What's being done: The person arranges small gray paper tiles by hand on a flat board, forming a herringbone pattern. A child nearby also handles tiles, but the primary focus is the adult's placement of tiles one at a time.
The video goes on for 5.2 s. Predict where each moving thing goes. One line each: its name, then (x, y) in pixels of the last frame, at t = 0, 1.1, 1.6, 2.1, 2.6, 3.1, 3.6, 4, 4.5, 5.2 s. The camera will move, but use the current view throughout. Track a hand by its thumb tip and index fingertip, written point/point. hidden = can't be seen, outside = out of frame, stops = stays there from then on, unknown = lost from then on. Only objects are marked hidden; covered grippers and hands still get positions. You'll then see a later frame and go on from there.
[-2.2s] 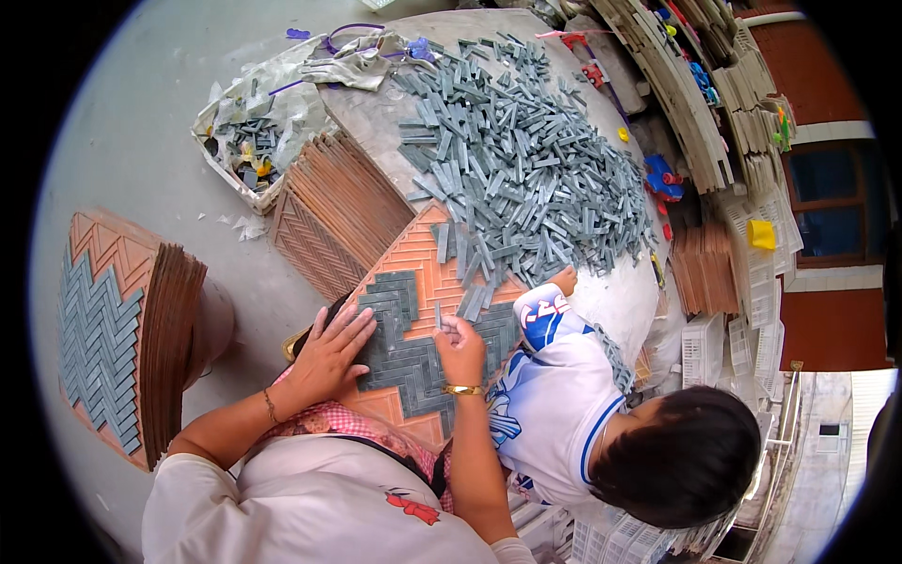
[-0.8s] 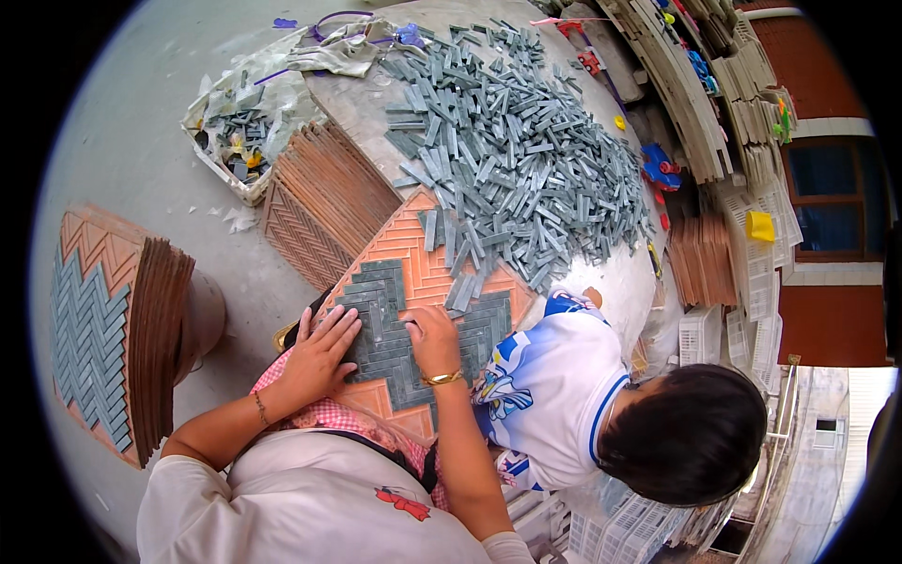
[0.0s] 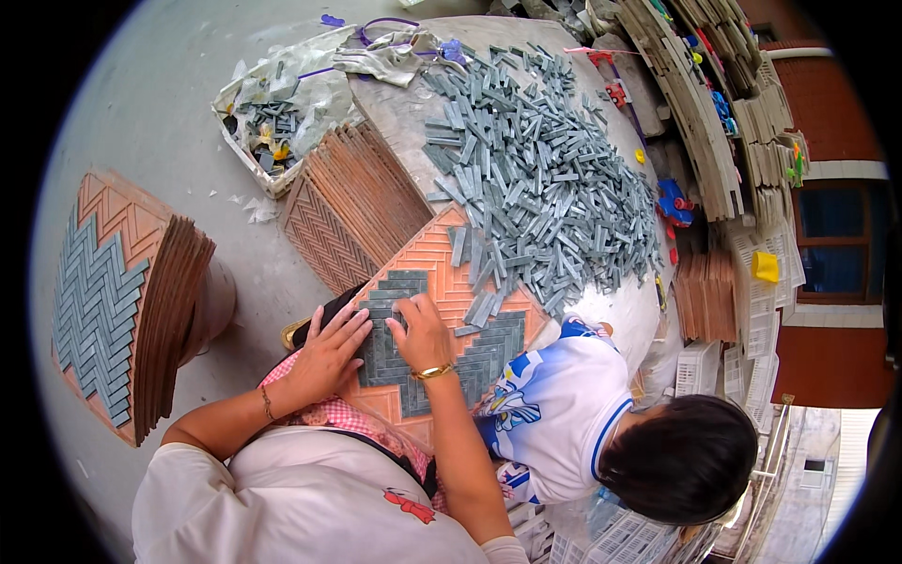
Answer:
small gray tile: (467, 330) (467, 330) (467, 330) (466, 314) (449, 331) (447, 328) hidden hidden hidden hidden
small gray tile: (475, 307) (475, 307) (475, 307) (475, 307) (475, 307) (475, 307) (475, 307) (470, 291) (384, 265) (441, 321)
left hand: (355, 365)/(369, 325) (354, 363)/(371, 327) (371, 373)/(391, 327) (357, 364)/(382, 327) (366, 374)/(387, 333) (365, 373)/(387, 334) (449, 319)/(455, 293) (443, 293)/(452, 273) (354, 267)/(356, 256) (408, 316)/(418, 304)
right hand: (395, 320)/(401, 309) (394, 319)/(397, 306) (428, 376)/(434, 366) (442, 319)/(444, 320) (445, 323)/(445, 313) (438, 325)/(441, 318) (423, 384)/(430, 376) (424, 400)/(429, 393) (363, 378)/(385, 347) (403, 381)/(420, 366)

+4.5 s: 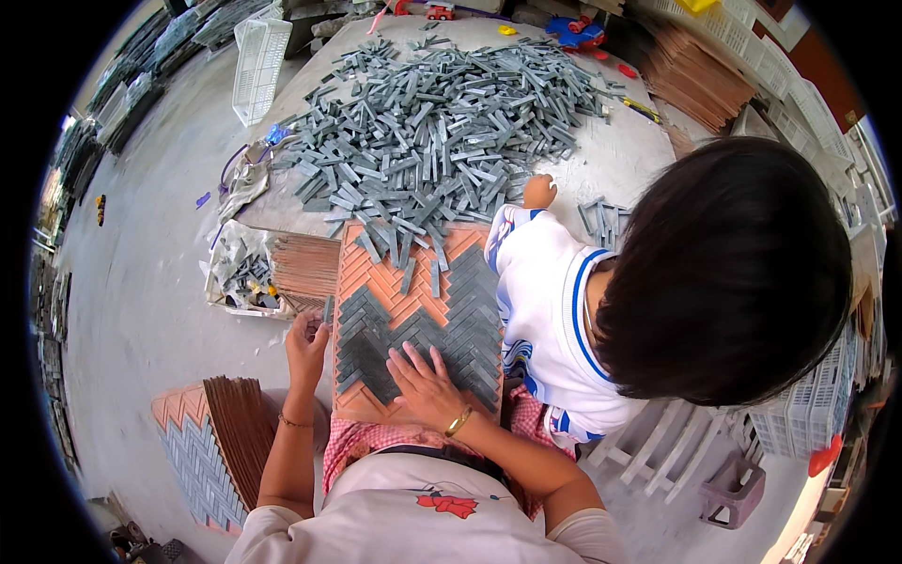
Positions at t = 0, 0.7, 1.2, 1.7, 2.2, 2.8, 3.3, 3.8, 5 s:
small gray tile: (328, 310) (398, 315) (401, 316) hidden hidden hidden hidden hidden hidden
small gray tile: (435, 279) (435, 279) (435, 279) (437, 276) (444, 299) (433, 307) (441, 304) hidden hidden
small gray tile: (407, 275) (407, 275) (407, 275) (407, 275) (407, 275) (407, 275) (407, 275) (410, 276) (427, 290)
left hand: (325, 326)/(322, 318) (392, 328)/(389, 314) (396, 331)/(396, 312) (324, 507)/(325, 507) (332, 549)/(334, 549) (352, 539)/(354, 539) (357, 535)/(359, 536) (359, 534)/(360, 534) (348, 533)/(351, 533)
right hand: (398, 400)/(392, 364) (429, 381)/(431, 360) (439, 383)/(439, 368) (435, 289)/(445, 270) (454, 306)/(455, 277) (450, 305)/(436, 287) (458, 311)/(446, 291) (430, 289)/(440, 270) (447, 303)/(440, 285)

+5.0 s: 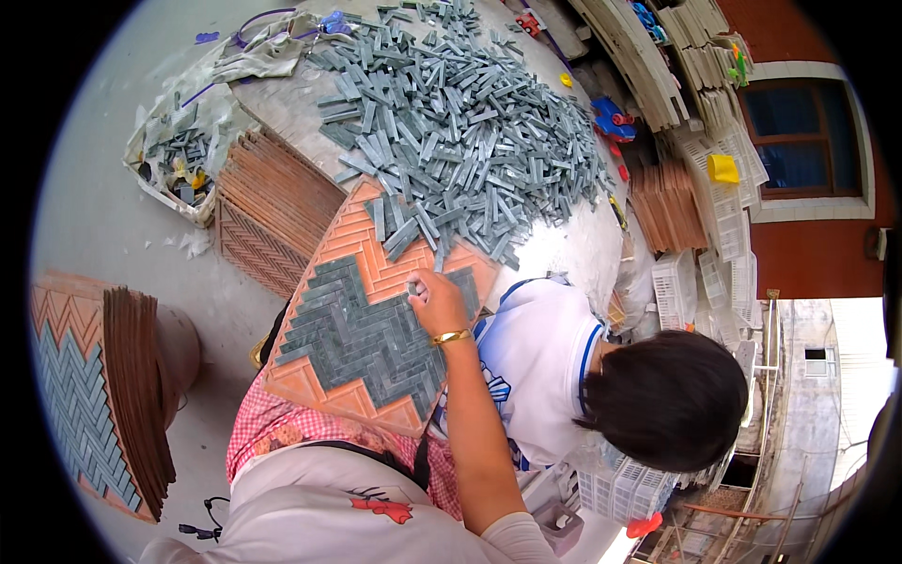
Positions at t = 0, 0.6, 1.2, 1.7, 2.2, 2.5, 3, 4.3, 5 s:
small gray tile: (402, 245) (408, 245) (368, 273) (362, 266) (364, 274) (370, 284) hidden hidden hidden
small gray tile: hidden hidden (381, 218) (381, 218) (381, 218) (381, 218) (367, 207) (377, 213) (343, 232)
left hand: (213, 499)/(214, 498) (208, 484)/(209, 479) (200, 400)/(202, 404) (326, 313)/(342, 280) (337, 303)/(354, 271) (344, 294)/(355, 267) (350, 211)/(343, 206) (349, 212)/(365, 201) (320, 238)/(321, 230)
right hand: (411, 301)/(414, 283) (391, 262)/(412, 251) (366, 291)/(376, 278) (357, 283)/(371, 273) (356, 280)/(365, 272) (368, 295)/(373, 283) (381, 347)/(385, 338) (387, 365)/(390, 356) (406, 386)/(410, 377)

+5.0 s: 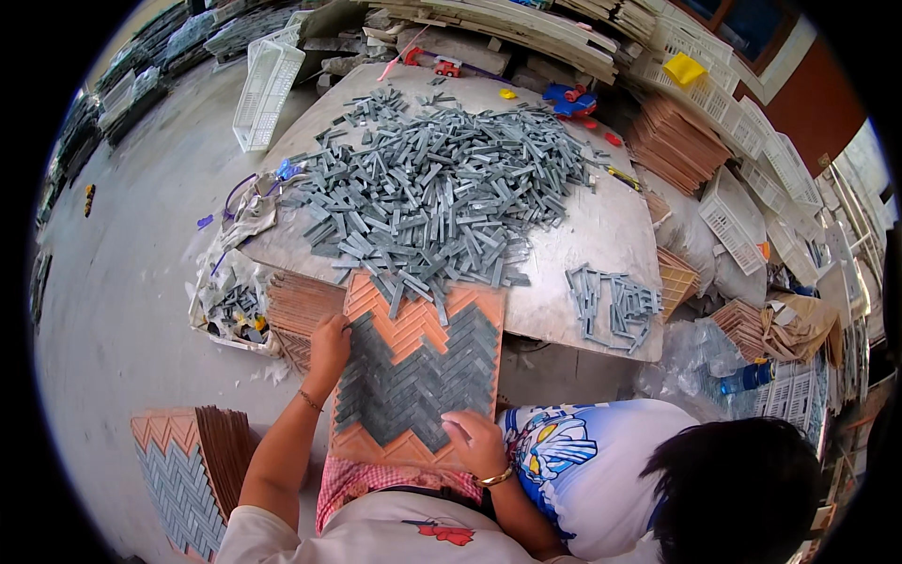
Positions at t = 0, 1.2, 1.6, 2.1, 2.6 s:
small gray tile: (352, 320) (382, 333) (381, 338) hidden hidden
left hand: (348, 331)/(346, 325) (373, 323)/(382, 324) (378, 332)/(391, 320) (394, 361)/(397, 332) (391, 308)/(379, 277)
right hand: (446, 425)/(446, 417) (454, 417)/(455, 409) (465, 412)/(467, 403) (503, 401)/(505, 394) (503, 404)/(504, 398)

